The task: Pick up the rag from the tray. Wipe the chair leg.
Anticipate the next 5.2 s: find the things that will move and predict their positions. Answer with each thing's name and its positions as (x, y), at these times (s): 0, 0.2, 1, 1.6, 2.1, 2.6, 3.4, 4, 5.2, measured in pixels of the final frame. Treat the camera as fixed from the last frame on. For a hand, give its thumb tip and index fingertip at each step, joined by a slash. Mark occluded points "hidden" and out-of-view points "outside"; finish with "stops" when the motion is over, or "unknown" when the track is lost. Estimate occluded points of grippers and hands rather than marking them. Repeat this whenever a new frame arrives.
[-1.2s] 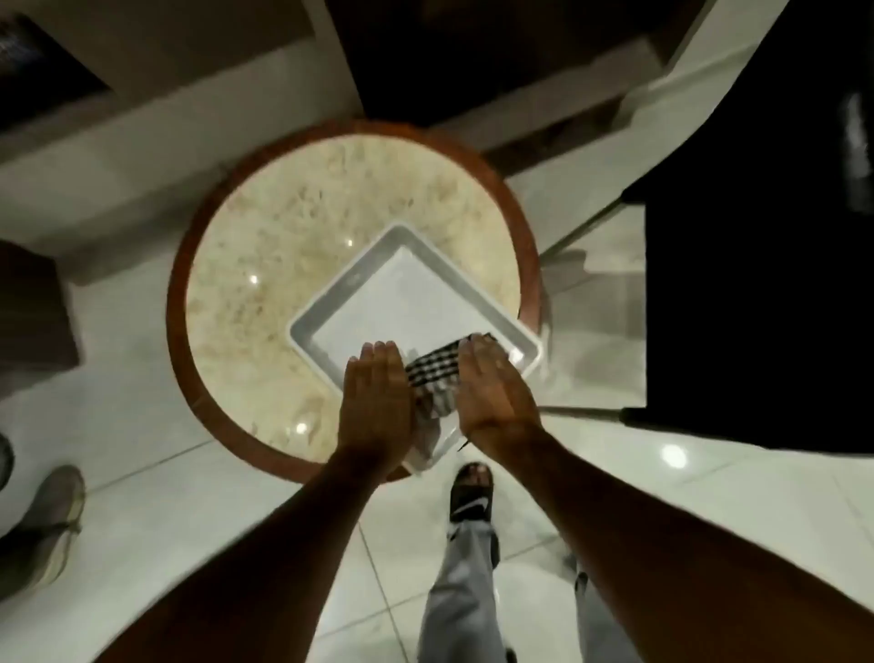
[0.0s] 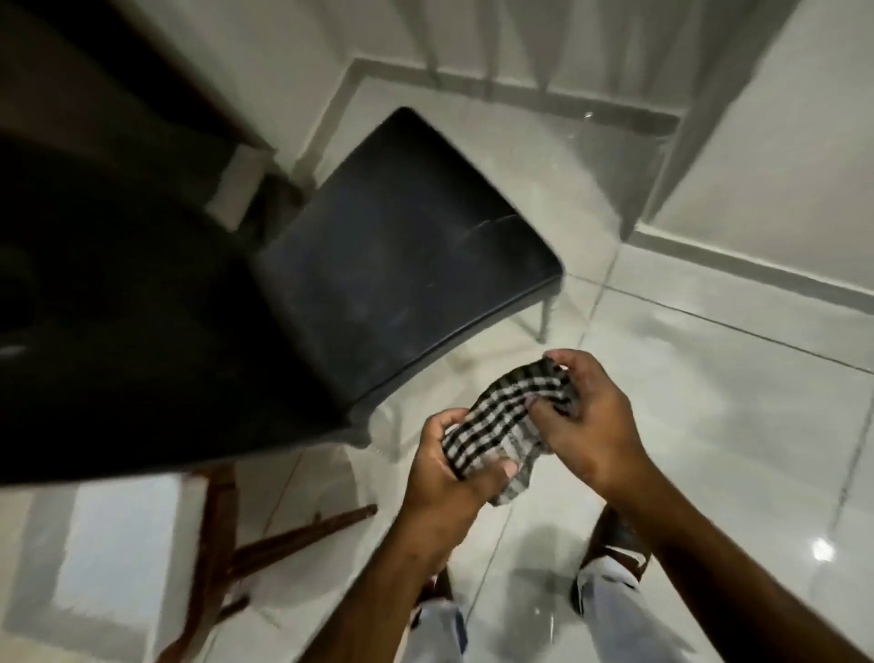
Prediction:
black and white checkered rag: (505, 424) (576, 368) (594, 353) (556, 314) (537, 305) (523, 311) (521, 315) (432, 482) (391, 438)
left hand: (516, 466)/(483, 414) (583, 398)/(572, 361) (545, 303)/(549, 296) (556, 287)/(554, 295) (551, 289)/(553, 296) (558, 288)/(552, 293) (556, 289)/(555, 292) (402, 382)/(415, 371) (365, 397)/(385, 390)
right hand: (528, 404)/(539, 360) (604, 351)/(640, 319) (600, 353)/(611, 330) (538, 332)/(569, 315) (525, 315)/(567, 305) (527, 321)/(557, 315) (525, 320)/(551, 301) (428, 474)/(438, 462) (385, 452)/(394, 444)

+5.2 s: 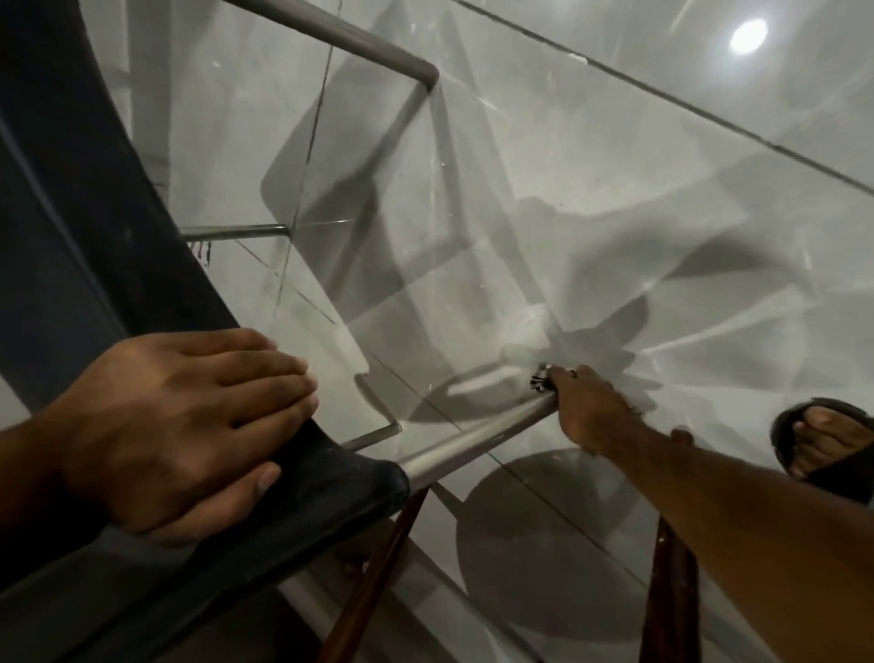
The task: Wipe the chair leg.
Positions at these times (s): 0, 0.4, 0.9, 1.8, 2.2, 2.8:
black and white checkered rag: (544, 379) (481, 397) (535, 446) (583, 436) (467, 523) hidden
left hand: (282, 446)/(319, 387) (288, 443)/(304, 393) (280, 452)/(299, 405) (284, 455)/(296, 411) (272, 487)/(272, 430) unknown
right hand: (565, 396)/(558, 374) (483, 451)/(479, 390) (545, 436)/(552, 380) (568, 415)/(562, 393) (482, 548)/(431, 440) unknown

